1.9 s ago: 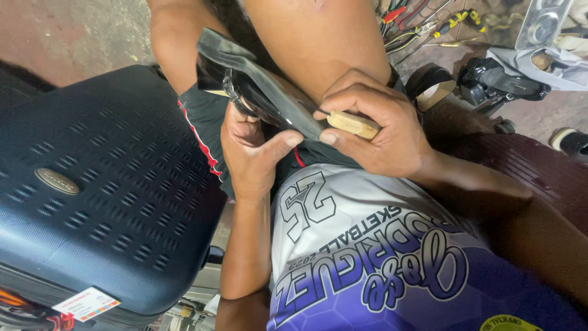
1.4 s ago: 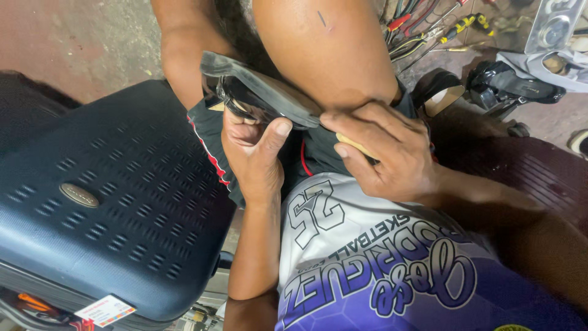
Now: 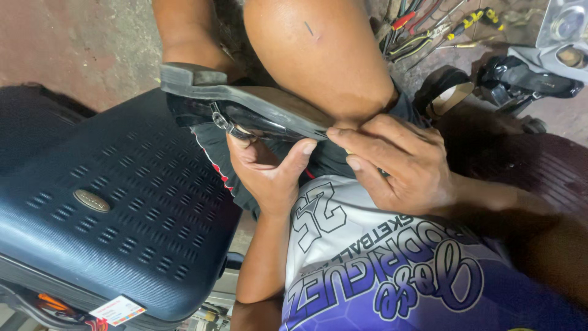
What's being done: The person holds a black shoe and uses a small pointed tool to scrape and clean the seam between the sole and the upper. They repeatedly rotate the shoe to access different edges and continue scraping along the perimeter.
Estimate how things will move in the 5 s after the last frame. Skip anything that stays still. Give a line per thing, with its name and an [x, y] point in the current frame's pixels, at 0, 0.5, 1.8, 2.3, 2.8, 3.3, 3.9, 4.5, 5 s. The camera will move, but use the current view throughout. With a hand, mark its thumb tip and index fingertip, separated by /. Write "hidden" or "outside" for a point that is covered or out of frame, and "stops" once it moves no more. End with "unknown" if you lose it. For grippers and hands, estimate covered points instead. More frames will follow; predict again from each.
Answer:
black buckled shoe: [243, 109] [236, 109] [235, 112] [235, 113] [235, 116] [247, 122] [243, 121] stops
left hand: [313, 142]/[267, 116] [318, 141]/[264, 114] [320, 137]/[270, 112] [322, 138]/[268, 111] [325, 137]/[268, 110] [342, 160]/[303, 128] [336, 151]/[305, 125] [339, 148]/[307, 126] [335, 146]/[302, 124]
right hand: [353, 153]/[339, 131] [360, 150]/[339, 130] [356, 141]/[331, 117] [355, 141]/[328, 114] [352, 143]/[324, 116] [379, 164]/[359, 142] [372, 157]/[350, 139] [368, 156]/[345, 136] [368, 148]/[347, 126]

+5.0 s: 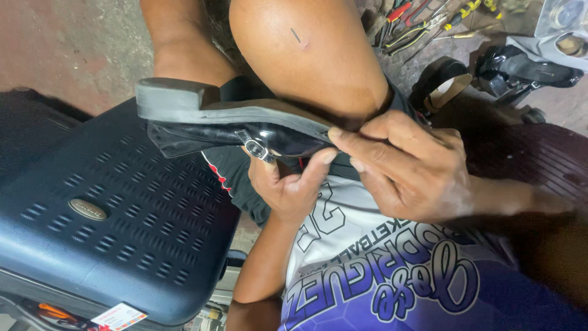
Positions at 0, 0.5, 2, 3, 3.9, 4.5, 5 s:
black buckled shoe: [233, 125] [239, 105] [240, 131] [240, 134] [239, 136] [241, 135] [241, 127]
left hand: [329, 149]/[295, 128] [307, 140]/[284, 145] [325, 158]/[309, 142] [334, 162]/[317, 150] [339, 165]/[325, 155] stops
right hand: [362, 152]/[339, 132] [364, 156]/[349, 134] [365, 165]/[351, 150] [361, 166]/[344, 152] [352, 167]/[342, 152] [353, 167]/[328, 150] [354, 161]/[331, 151]

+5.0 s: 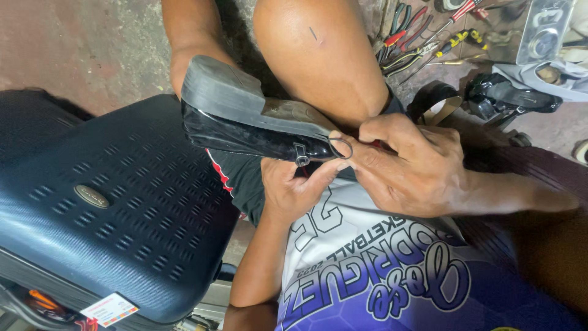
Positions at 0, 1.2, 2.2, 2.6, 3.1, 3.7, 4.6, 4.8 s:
black buckled shoe: [255, 118] [253, 117] [257, 112] [270, 114] [255, 125] [238, 147] [245, 139] [260, 123]
wooden-handled pointed tool: hidden hidden hidden [346, 129] [363, 101] [277, 113] outside outside
left hand: [344, 161]/[333, 147] [342, 164]/[327, 141] [342, 166]/[334, 155] [349, 173]/[334, 157] [325, 188]/[311, 172] [307, 194]/[286, 193] [302, 201]/[285, 188] [316, 184]/[291, 175]
right hand: [360, 154]/[340, 140] [345, 152]/[329, 138] [325, 145]/[305, 124] [324, 131]/[303, 113] [332, 118]/[328, 93] [262, 133]/[257, 111] outside outside

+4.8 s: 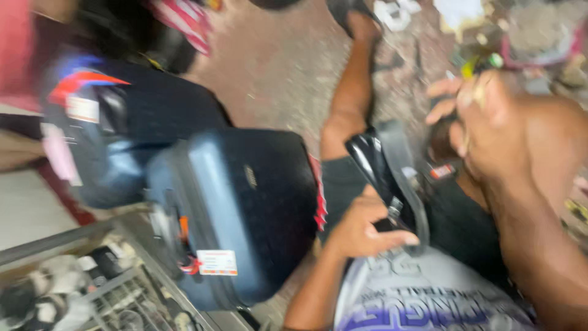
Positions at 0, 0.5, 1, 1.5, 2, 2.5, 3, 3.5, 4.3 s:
black buckled shoe: [390, 182] [403, 187] [407, 189] [409, 192] [370, 197] [353, 196] [384, 191] [429, 185] [425, 181]
wooden-handled pointed tool: [476, 99] [427, 121] [421, 130] [427, 137] [383, 144] [400, 187] [433, 217] [489, 223] [462, 193]
left hand: [413, 246]/[394, 229] [423, 219]/[397, 211] [466, 312]/[485, 330] [375, 213]/[375, 218] [350, 180]/[367, 179] [333, 180]/[339, 165] [366, 174]/[380, 175] [414, 165]/[428, 159] [412, 166]/[425, 156]
right hand: [465, 99]/[460, 104] [403, 132]/[413, 127] [399, 140]/[408, 133] [404, 139]/[412, 137] [364, 146]/[373, 148] [393, 185]/[386, 172] [424, 215]/[420, 194] [472, 216]/[480, 197] [470, 221]/[476, 199]

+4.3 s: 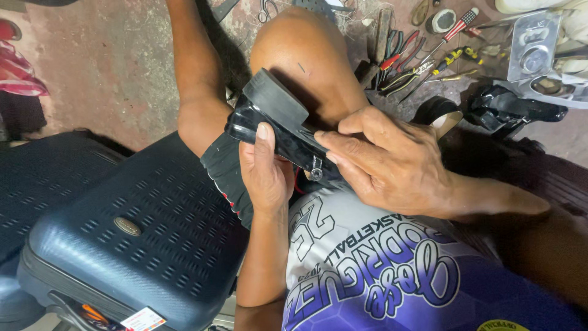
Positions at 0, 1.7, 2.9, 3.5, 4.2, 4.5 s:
black buckled shoe: [285, 131] [280, 70] [250, 44] [242, 42] [234, 36] [236, 38]
wooden-handled pointed tool: [311, 134] hidden [333, 129] [333, 129] hidden hidden
left hand: [259, 126]/[270, 101] [248, 110]/[269, 78] [269, 94]/[259, 78] [276, 98]/[259, 81] [297, 112]/[261, 80] [300, 112]/[261, 81]
right hand: [337, 158]/[324, 136] [392, 35]/[380, 18] [335, 130]/[321, 103] [335, 132]/[321, 105] stops

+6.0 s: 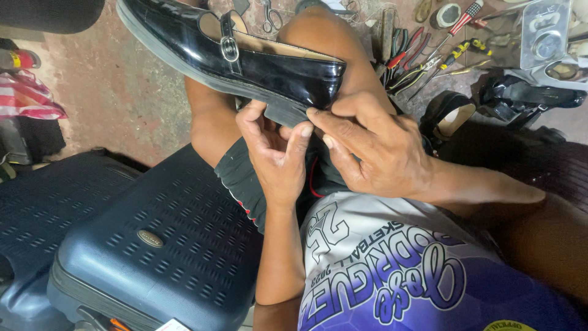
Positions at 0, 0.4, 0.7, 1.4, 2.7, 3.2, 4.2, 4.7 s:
black buckled shoe: [237, 61] [236, 59] [237, 57] [241, 54] [241, 54] [256, 79] [244, 101] [285, 114]
wooden-handled pointed tool: hidden hidden hidden hidden [301, 115] [351, 130] [322, 90] [336, 53]
left hand: [309, 126]/[268, 96] [309, 124]/[267, 97] [309, 124]/[269, 97] [314, 125]/[274, 98] [312, 124]/[275, 100] [255, 131]/[262, 99] [278, 135]/[265, 111] [267, 172]/[253, 161]
right hand: [331, 137]/[315, 110] [325, 136]/[310, 108] [320, 133]/[305, 106] [311, 128]/[294, 97] [312, 119]/[294, 93] [340, 131]/[326, 107] [290, 127]/[314, 76] [313, 97]/[318, 43]

